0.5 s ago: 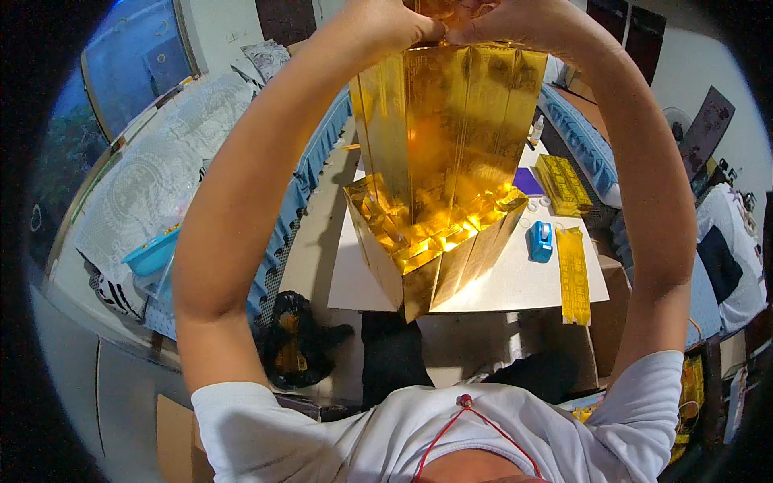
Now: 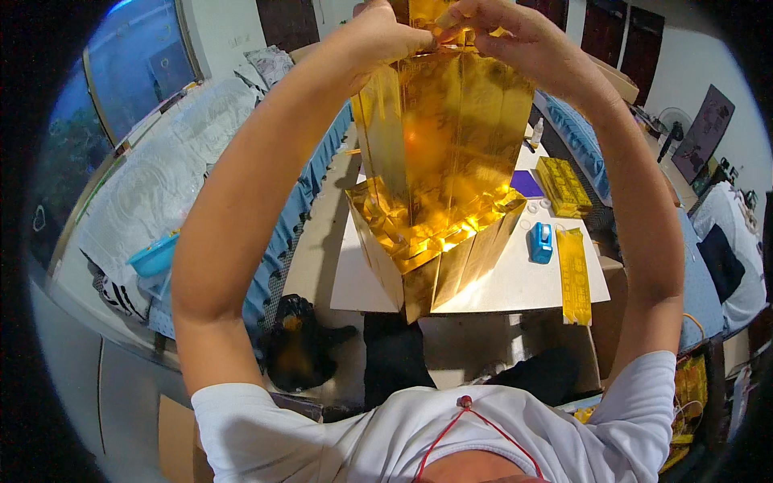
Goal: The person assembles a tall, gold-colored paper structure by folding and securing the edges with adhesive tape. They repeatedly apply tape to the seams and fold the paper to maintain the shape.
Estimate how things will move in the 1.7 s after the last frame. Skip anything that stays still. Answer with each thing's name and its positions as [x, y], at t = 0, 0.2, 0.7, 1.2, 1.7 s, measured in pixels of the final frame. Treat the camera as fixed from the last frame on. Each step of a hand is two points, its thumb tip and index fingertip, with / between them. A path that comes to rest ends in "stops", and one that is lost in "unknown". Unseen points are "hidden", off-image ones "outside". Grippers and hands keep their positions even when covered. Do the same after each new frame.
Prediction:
tall gold paper structure: [442, 151] [442, 152] [441, 153] [433, 146] [425, 148]
left hand: [437, 44]/[387, 19] [445, 47]/[402, 20] [425, 43]/[404, 17] [389, 22]/outside [394, 37]/[391, 22]
right hand: [471, 38]/[452, 22] [490, 50]/[453, 27] [498, 62]/[452, 20] [456, 78]/[453, 51] [455, 73]/[465, 47]

